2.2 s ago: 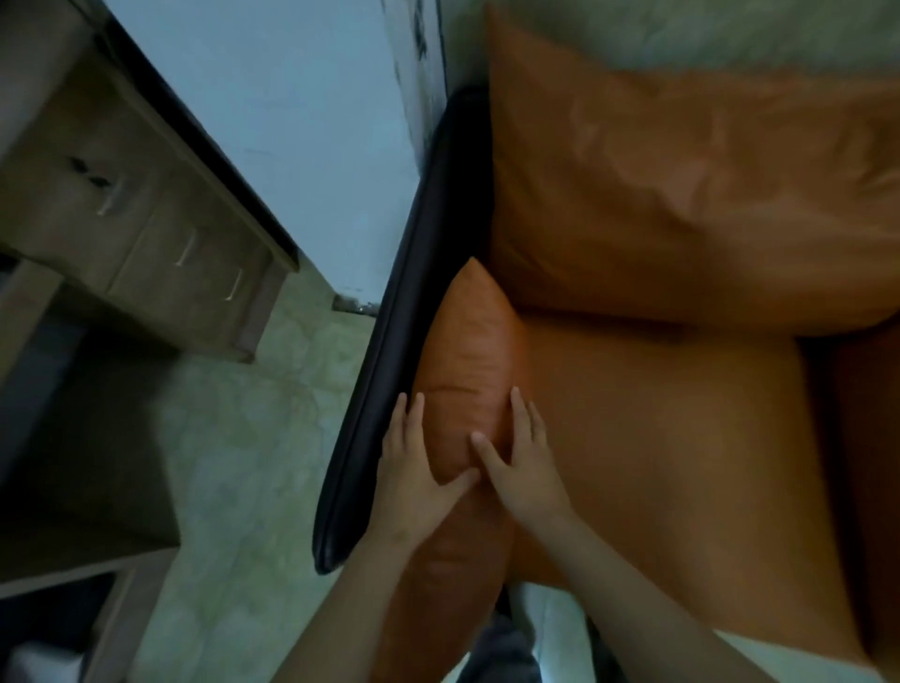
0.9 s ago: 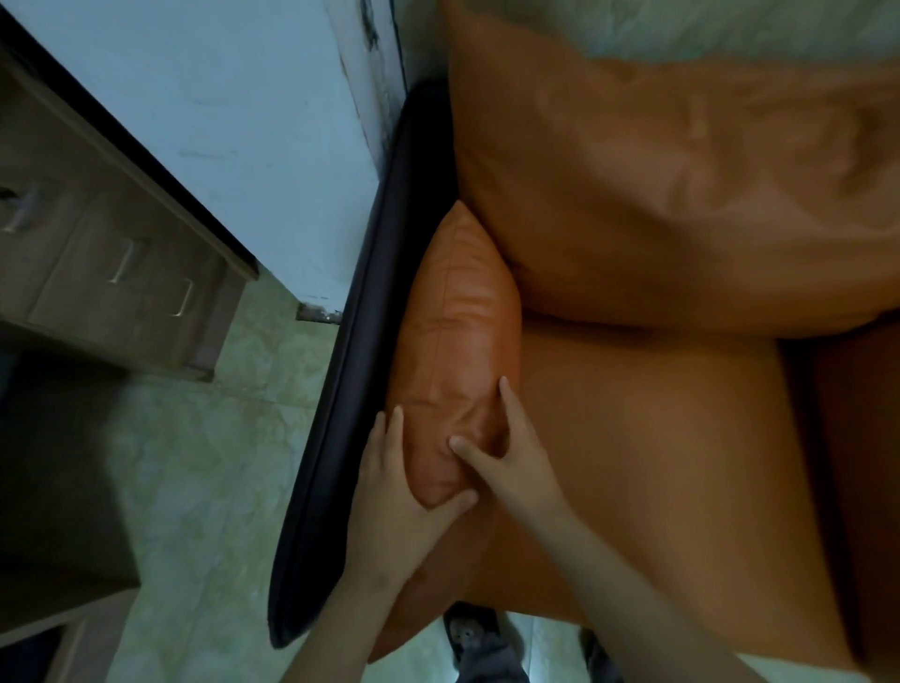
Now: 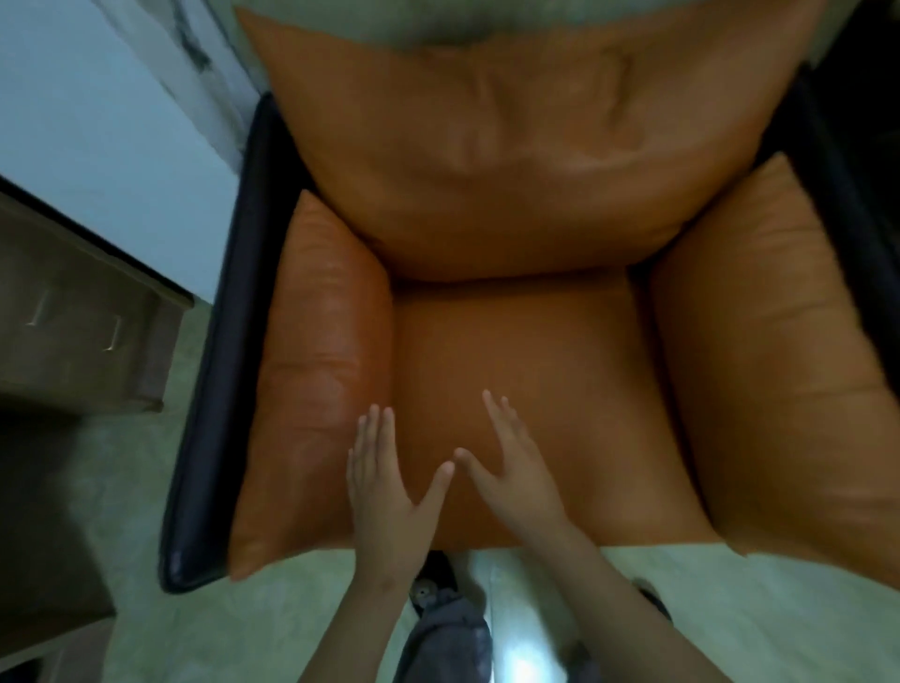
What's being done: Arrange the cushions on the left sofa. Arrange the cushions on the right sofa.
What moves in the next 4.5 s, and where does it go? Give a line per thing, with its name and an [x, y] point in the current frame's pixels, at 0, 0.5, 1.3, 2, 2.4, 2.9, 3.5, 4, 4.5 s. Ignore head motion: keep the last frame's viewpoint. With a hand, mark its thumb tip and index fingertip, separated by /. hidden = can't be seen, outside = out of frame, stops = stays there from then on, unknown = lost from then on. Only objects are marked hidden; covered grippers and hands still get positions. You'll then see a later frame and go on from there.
small orange leather cushion: [780, 366] [780, 366] [681, 306] [758, 321] [758, 321] [758, 321] hidden hidden hidden
left hand: [449, 456]/[383, 400] [888, 587]/[790, 447] [841, 486]/[769, 373] outside outside unknown
right hand: [454, 444]/[488, 383] [884, 533]/outside [826, 454]/[889, 384] outside outside unknown

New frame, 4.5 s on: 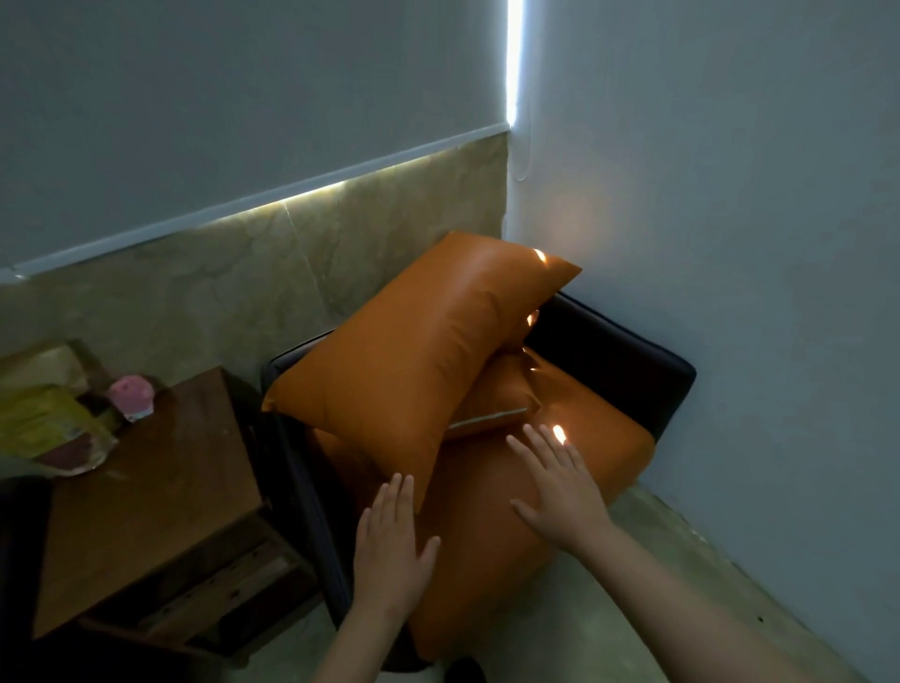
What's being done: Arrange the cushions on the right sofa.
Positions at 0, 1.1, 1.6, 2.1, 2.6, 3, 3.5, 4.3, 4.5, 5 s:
large orange leather cushion: [419, 349] [428, 342] [421, 319] [406, 357] stops
small orange leather cushion: [489, 397] [489, 397] [489, 397] [489, 397] [489, 397] [470, 419] [477, 430] [463, 446] [466, 451] [465, 443]
left hand: [440, 520]/[401, 464] [476, 411]/[448, 355] [392, 380]/[377, 316] [451, 402]/[434, 349] [510, 417]/[487, 375] [516, 410]/[493, 365] [493, 446]/[478, 401] [505, 437]/[456, 403] [507, 438]/[451, 412] [487, 423]/[440, 413]
right hand: [505, 489]/[509, 423] [488, 378]/[488, 336] [421, 361]/[419, 322] [467, 393]/[462, 356] [507, 400]/[525, 373] [512, 383]/[530, 385] [495, 420]/[515, 423] [502, 408]/[532, 415] [500, 406]/[530, 419] [494, 403]/[504, 410]

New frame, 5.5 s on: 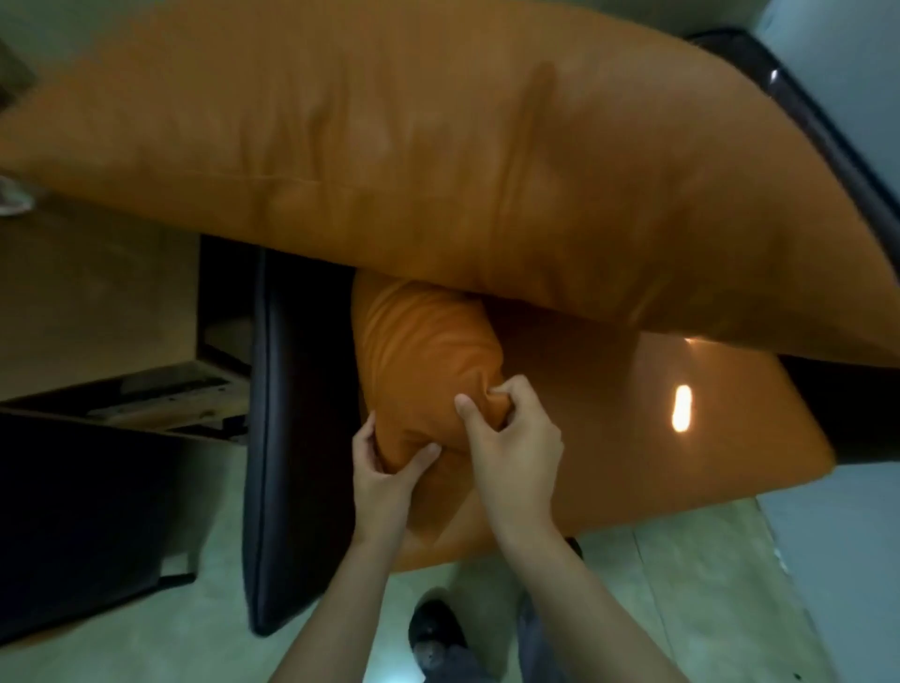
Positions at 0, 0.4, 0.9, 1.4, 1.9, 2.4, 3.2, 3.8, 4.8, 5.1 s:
small orange leather cushion: [425, 359] [380, 411] [396, 431] [392, 428] [391, 451] [382, 445] stops
small orange leather cushion: [683, 193] [683, 193] [683, 193] [683, 193] [683, 193] [683, 193] [683, 193] [609, 189] [731, 226] [852, 276]
left hand: [445, 443]/[382, 403] [360, 527]/[341, 491] [424, 474]/[329, 455] [382, 491]/[333, 474] [367, 517]/[319, 502] [452, 555]/[365, 419] [688, 177]/[670, 81] [594, 229]/[594, 148] [708, 220]/[772, 171] [880, 211]/outside
right hand: [462, 394]/[489, 417] [349, 522]/[376, 526] [444, 463]/[440, 451] [381, 486]/[418, 437] [387, 516]/[411, 461] [456, 539]/[501, 422] [725, 217]/[764, 116] [633, 252]/[634, 176] [724, 274]/[772, 244] [817, 298]/[899, 284]

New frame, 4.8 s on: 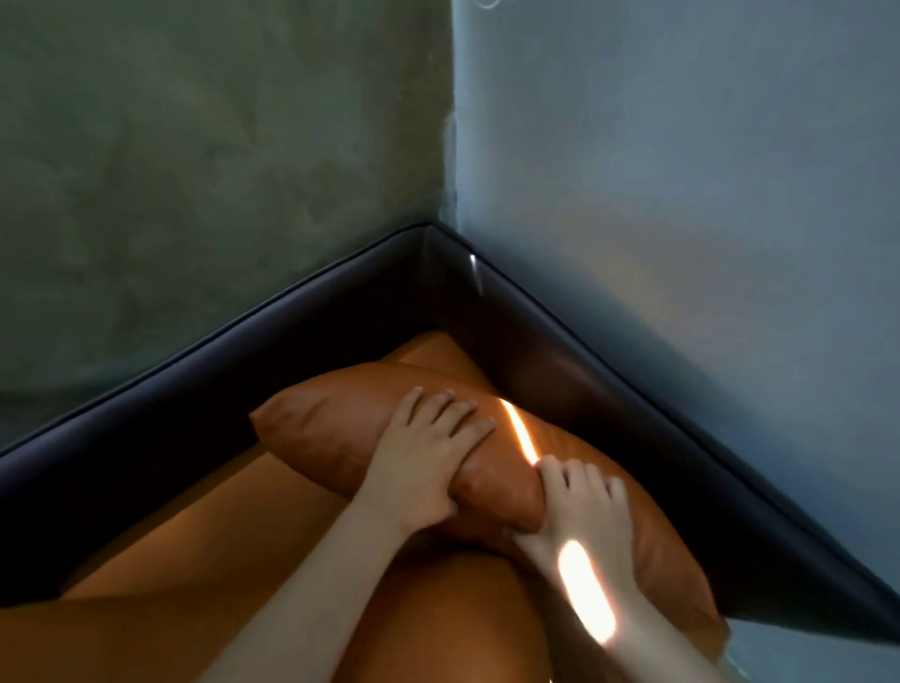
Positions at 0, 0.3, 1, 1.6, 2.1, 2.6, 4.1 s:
large orange leather cushion: [281, 641] [281, 641] [281, 641] [281, 641] outside [234, 581] [227, 542]
small orange leather cushion: [492, 472] [630, 531] [670, 596] stops
left hand: [459, 497]/[499, 413] [613, 473]/[653, 425] [629, 646]/[653, 532] outside outside outside outside
right hand: [507, 549]/[542, 483] [608, 583]/[677, 522] [650, 656]/[721, 557] outside outside outside/[234, 573] outside/[387, 551]

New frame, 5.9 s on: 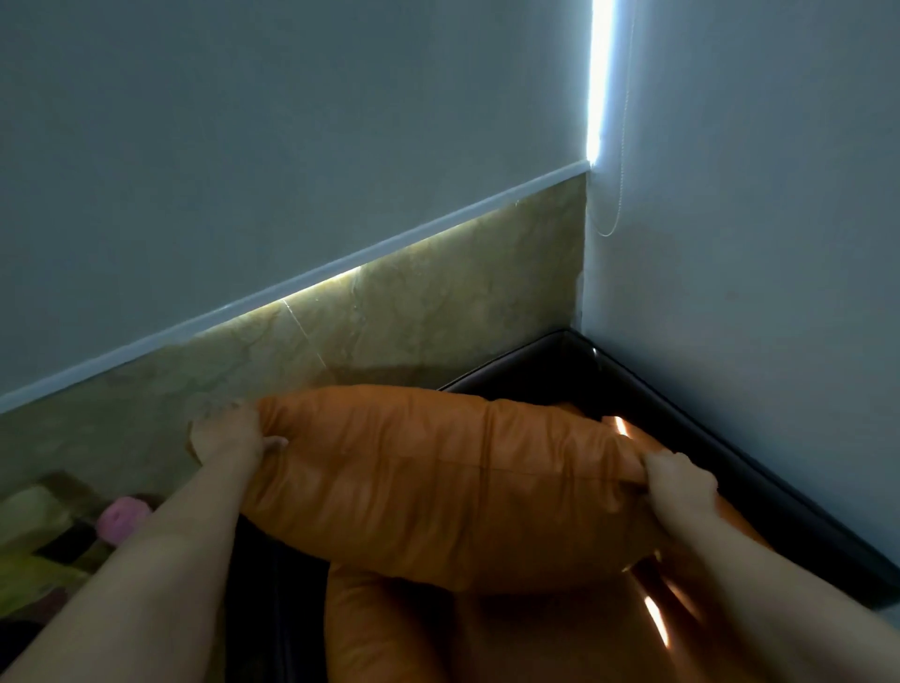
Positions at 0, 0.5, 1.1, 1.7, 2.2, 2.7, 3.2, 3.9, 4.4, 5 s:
large orange leather cushion: [450, 486] [417, 431] [439, 403] [464, 434] [469, 441] [472, 438] [462, 445] [461, 454] stops
small orange leather cushion: [382, 634] [382, 634] [382, 634] [382, 634] [382, 634] [382, 634] [382, 634] [382, 634] outside outside
left hand: [288, 430]/[236, 410] [238, 422]/[191, 420] [288, 437]/[239, 442] [429, 485]/[393, 429] [445, 441]/[422, 419] [428, 425]/[421, 428] [422, 415]/[415, 405] [443, 489]/[420, 462] outside outside
right hand: [640, 468]/[641, 462] [605, 350]/[596, 347] [587, 285]/[582, 287] [496, 425]/[483, 380] [488, 413]/[491, 387] [492, 396]/[498, 395] [476, 394]/[477, 385] [475, 502]/[469, 470] outside/[439, 678] outside/[428, 664]

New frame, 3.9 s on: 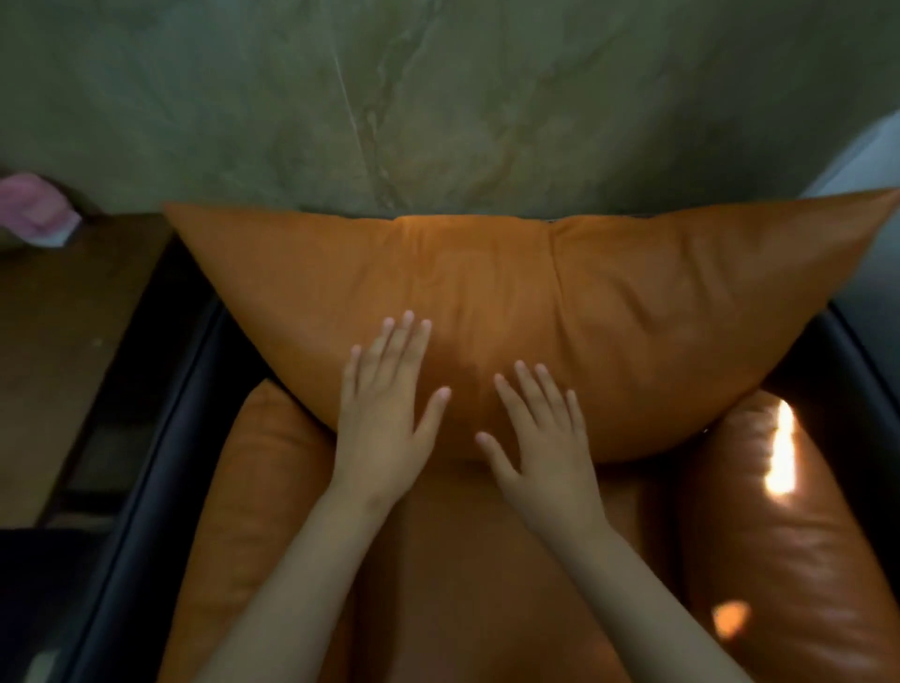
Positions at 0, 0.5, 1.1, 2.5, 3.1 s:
small orange leather cushion: [260, 549] [201, 655] [224, 613] [310, 624] [310, 624]
small orange leather cushion: [787, 549] [787, 549] [787, 549] [669, 523] [646, 484]
left hand: [440, 383]/[421, 320] outside/[197, 620] [242, 617]/[179, 570] outside outside
right hand: [483, 429]/[498, 371] outside/[322, 615] [260, 629]/[321, 581] outside outside

